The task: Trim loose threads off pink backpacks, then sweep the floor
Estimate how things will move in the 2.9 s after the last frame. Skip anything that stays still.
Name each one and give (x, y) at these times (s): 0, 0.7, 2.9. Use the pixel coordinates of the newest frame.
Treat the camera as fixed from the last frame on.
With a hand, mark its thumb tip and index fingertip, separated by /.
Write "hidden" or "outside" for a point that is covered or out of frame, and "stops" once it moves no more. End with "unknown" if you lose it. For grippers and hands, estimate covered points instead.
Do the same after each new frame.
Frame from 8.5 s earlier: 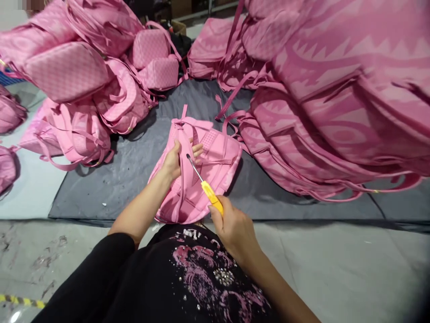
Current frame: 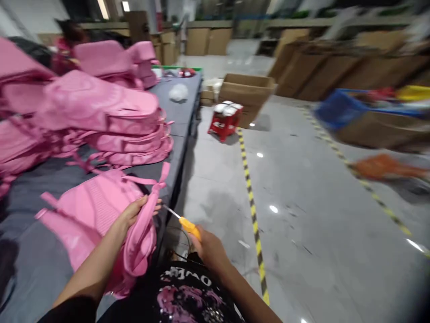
pink backpack: (101, 224) (109, 229) (122, 214)
yellow air blow gun with hose: (190, 229) (187, 222) (175, 234)
left hand: (152, 195)/(159, 196) (139, 196)/(144, 194) (153, 249)/(146, 233)

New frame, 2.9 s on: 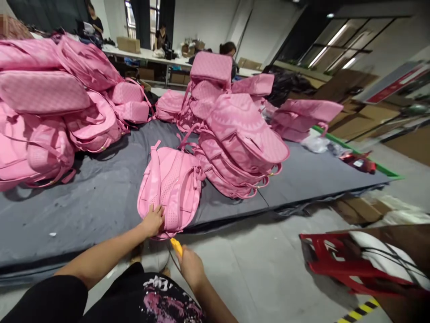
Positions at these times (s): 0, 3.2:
pink backpack: (171, 188) (147, 190)
yellow air blow gun with hose: (177, 247) (174, 199)
left hand: (157, 229)/(165, 216) (154, 175)/(152, 181)
right hand: (182, 257)/(183, 257) (175, 198)/(180, 202)

